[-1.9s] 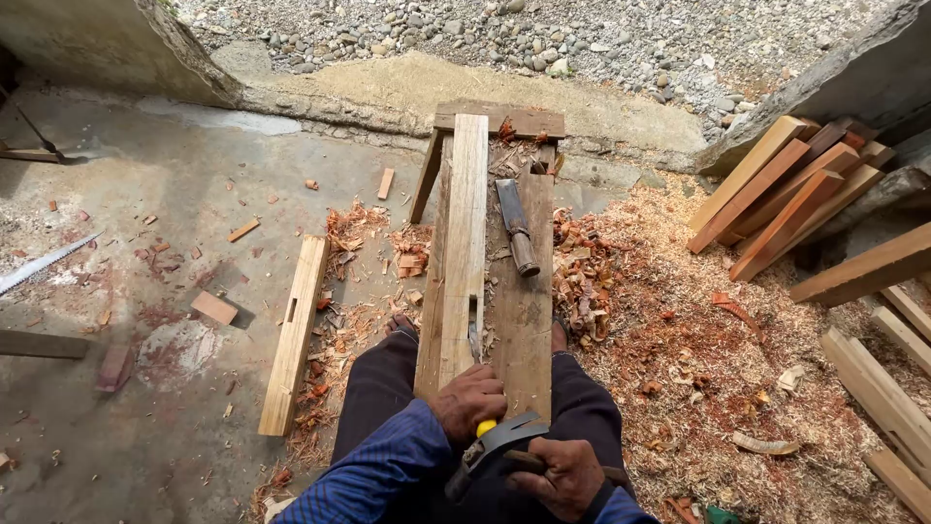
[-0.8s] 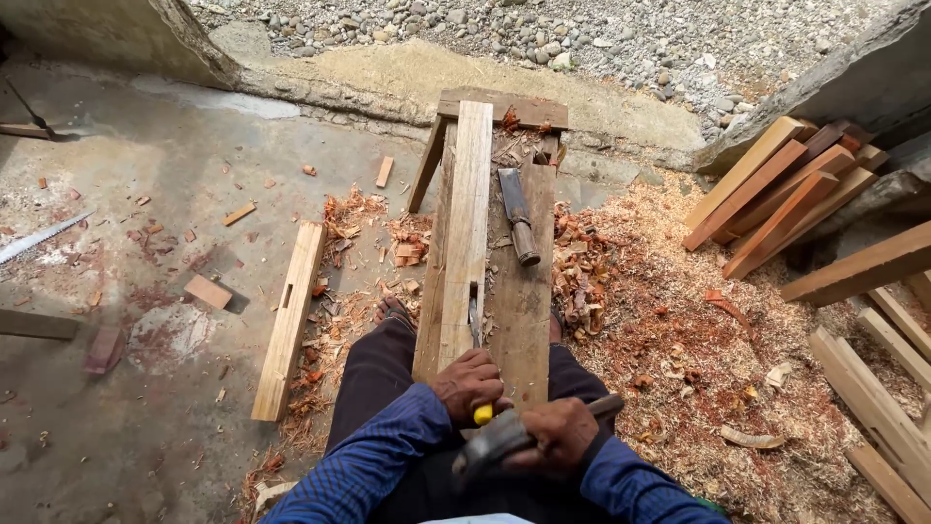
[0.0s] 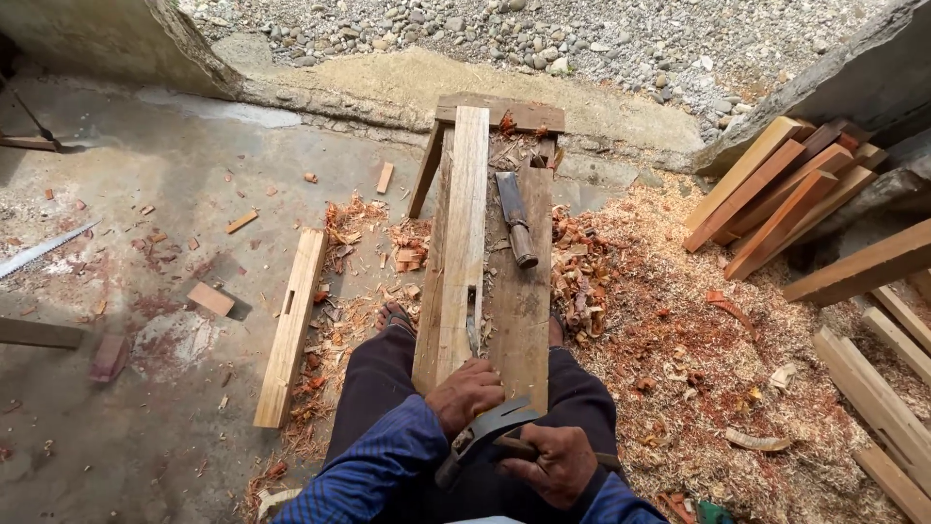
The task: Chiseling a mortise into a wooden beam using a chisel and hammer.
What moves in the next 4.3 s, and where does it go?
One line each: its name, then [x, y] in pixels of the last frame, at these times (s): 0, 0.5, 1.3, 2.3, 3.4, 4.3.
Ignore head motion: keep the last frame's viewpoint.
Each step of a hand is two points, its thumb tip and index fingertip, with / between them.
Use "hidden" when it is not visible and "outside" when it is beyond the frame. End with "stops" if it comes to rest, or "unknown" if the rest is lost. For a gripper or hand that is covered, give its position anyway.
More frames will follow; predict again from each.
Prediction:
chisel with yellow handle: [477, 370] [479, 358] [479, 371] [478, 362] [477, 358] [479, 350]
claw hammer: [524, 447] [531, 420] [540, 449] [530, 439] [520, 438] [529, 425]
left hand: [499, 412]/[491, 407] [500, 411]/[497, 395] [507, 411]/[499, 400] [500, 401]/[490, 392] [493, 400]/[494, 393] [490, 394]/[488, 376]
right hand: [505, 467]/[524, 453] [510, 434]/[537, 423] [511, 471]/[527, 443] [501, 458]/[533, 441] [504, 455]/[515, 443] [500, 438]/[515, 423]

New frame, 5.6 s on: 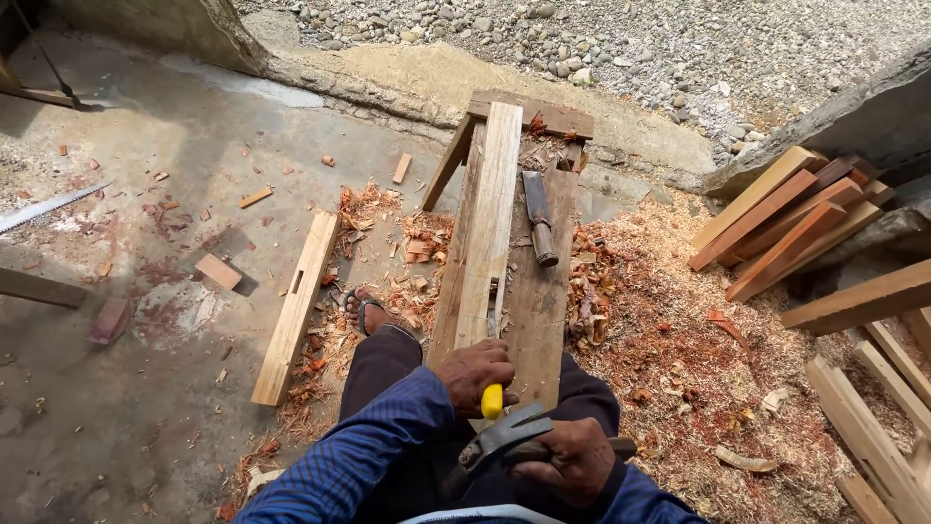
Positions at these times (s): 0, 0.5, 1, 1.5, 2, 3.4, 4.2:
claw hammer: [541, 444] [537, 444] [532, 418] [532, 457] [534, 434] [534, 428] [545, 422]
left hand: [517, 404]/[499, 385] [514, 397]/[500, 378] [498, 379]/[501, 371] [510, 387]/[498, 367] [510, 383]/[497, 363] [509, 381]/[499, 367] [518, 383]/[502, 368]
right hand: [520, 471]/[519, 445] [511, 466]/[523, 444] [506, 428]/[533, 420] [513, 489]/[508, 460] [513, 457]/[520, 430] [509, 456]/[534, 428] [514, 445]/[521, 419]

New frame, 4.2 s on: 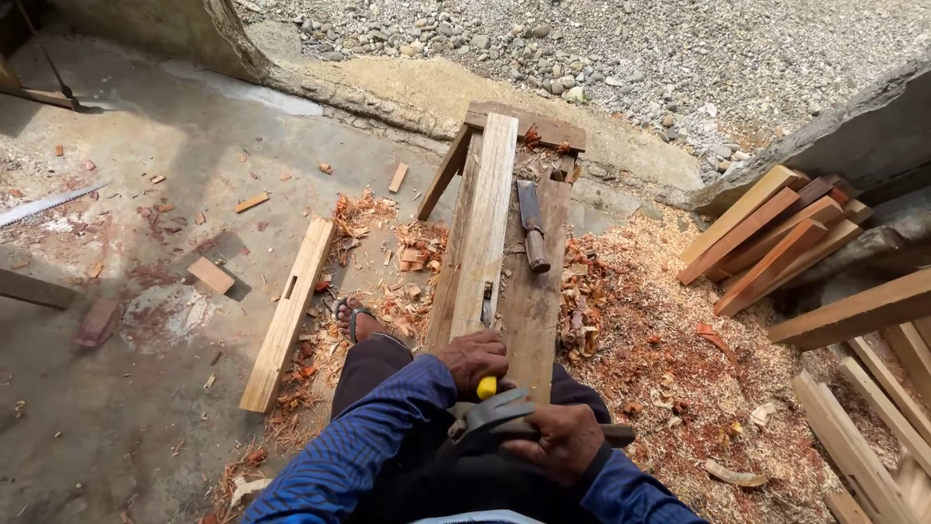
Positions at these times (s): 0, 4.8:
chisel with yellow handle: [487, 346] [539, 307]
claw hammer: [537, 428] [644, 385]
left hand: [509, 389]/[494, 373] [589, 307]/[565, 313]
right hand: [505, 450]/[513, 425] [626, 372]/[613, 395]

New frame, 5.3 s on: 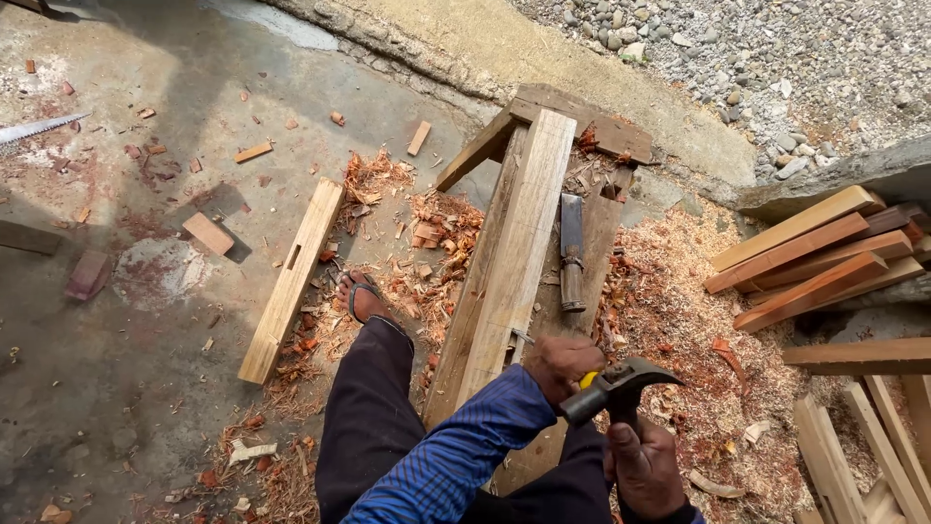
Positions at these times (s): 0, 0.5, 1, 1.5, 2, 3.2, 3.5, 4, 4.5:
chisel with yellow handle: [554, 360] [544, 356] [540, 346] [538, 347] [512, 417] [498, 333] [510, 362] [508, 368] [516, 351]
claw hammer: [626, 426] [723, 492] [780, 490] [611, 402] [590, 454] outside [625, 502] [561, 413] [586, 432]
left hand: [612, 380]/[588, 372] [603, 364]/[571, 370] [598, 358]/[568, 362] [579, 358]/[565, 353] [553, 449]/[531, 434] [538, 321]/[516, 328] [555, 356]/[534, 358] [564, 369]/[556, 354] [555, 369]/[544, 357]
right hand: [634, 432]/[619, 443] [763, 490]/[721, 477] [732, 472]/[684, 470] [582, 399]/[572, 409] [603, 454]/[577, 477] outside [634, 506]/[599, 515] [552, 425]/[559, 438] [570, 449]/[557, 445]

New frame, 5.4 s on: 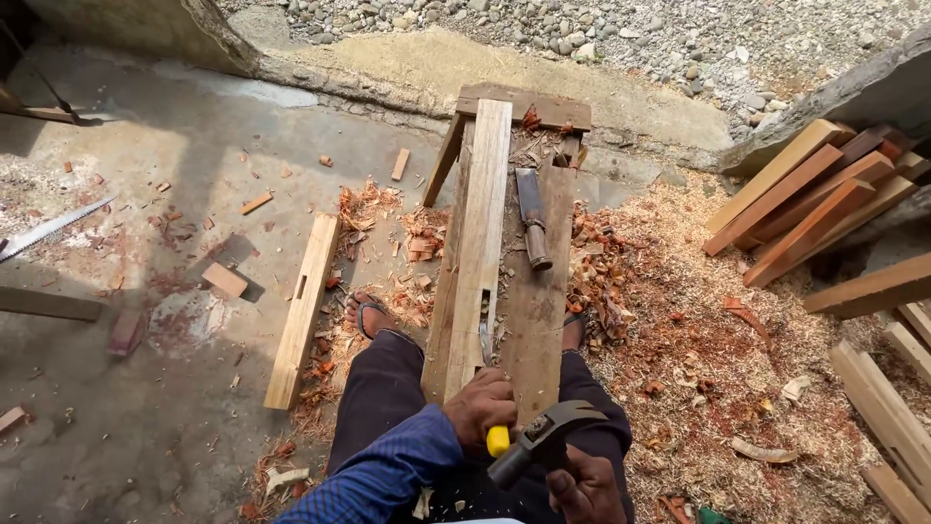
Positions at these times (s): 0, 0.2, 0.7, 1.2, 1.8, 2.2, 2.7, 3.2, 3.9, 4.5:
chisel with yellow handle: [490, 387] [487, 377] [480, 356] [501, 260] [454, 297] [452, 279] [488, 339] [510, 358] [483, 268] [479, 283]
claw hammer: [557, 466] [545, 462] [527, 453] [553, 462] [650, 458] [652, 463] [630, 454] [654, 458] [639, 451] [624, 443]
left hand: [521, 435]/[505, 419] [517, 426]/[498, 411] [508, 402]/[494, 386] [516, 319]/[514, 308] [489, 324]/[488, 306] [484, 296]/[480, 287] [526, 383]/[514, 358] [557, 403]/[531, 387] [518, 255]/[510, 258] [515, 275]/[500, 282]
right hand: [555, 468]/[538, 455] [532, 482]/[533, 468] [499, 476]/[519, 453] [535, 481]/[537, 464] [650, 455]/[631, 451] [656, 463]/[635, 458] [633, 451]/[616, 456] [651, 458]/[636, 451] [640, 449]/[620, 452] [626, 441]/[604, 444]

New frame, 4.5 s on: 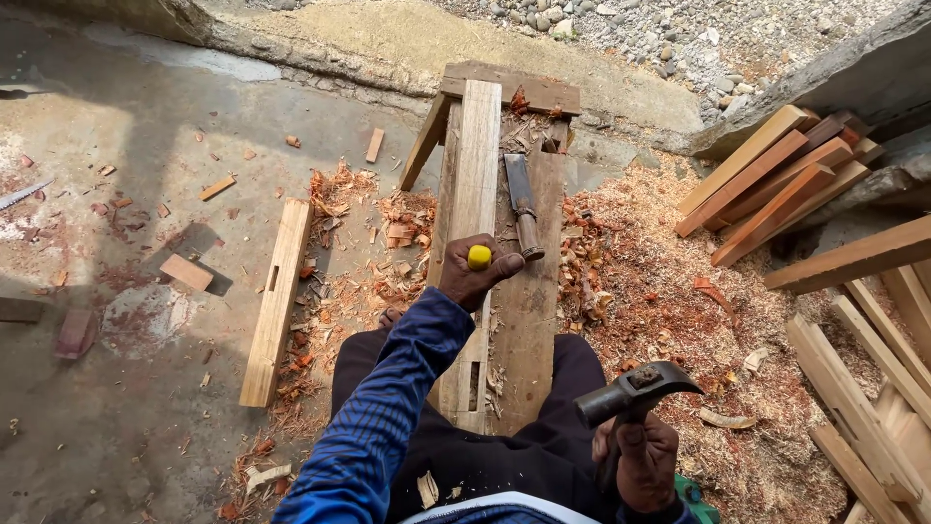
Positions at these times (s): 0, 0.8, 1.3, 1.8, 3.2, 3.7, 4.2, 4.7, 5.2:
chisel with yellow handle: [480, 271] [476, 276] [474, 335] [468, 276] [486, 291] [476, 337] [479, 279] [501, 380] [497, 352]
claw hammer: [628, 426] [531, 317] [602, 381] [591, 367] [605, 346] [535, 366] [643, 425] [608, 484] hidden
left hand: [518, 262]/[501, 269] [507, 267]/[509, 268] [507, 334]/[496, 322] [496, 259]/[483, 264] [518, 278]/[502, 283] [506, 323]/[504, 312] [503, 278]/[494, 268] [546, 431]/[516, 410] [535, 388]/[508, 379]
right hand: [632, 425]/[607, 427] [517, 320]/[538, 347] [602, 370]/[586, 399] [591, 360]/[575, 385] [606, 341]/[584, 358] [530, 367]/[522, 387] [646, 418]/[621, 429] [576, 487]/[582, 479] unknown

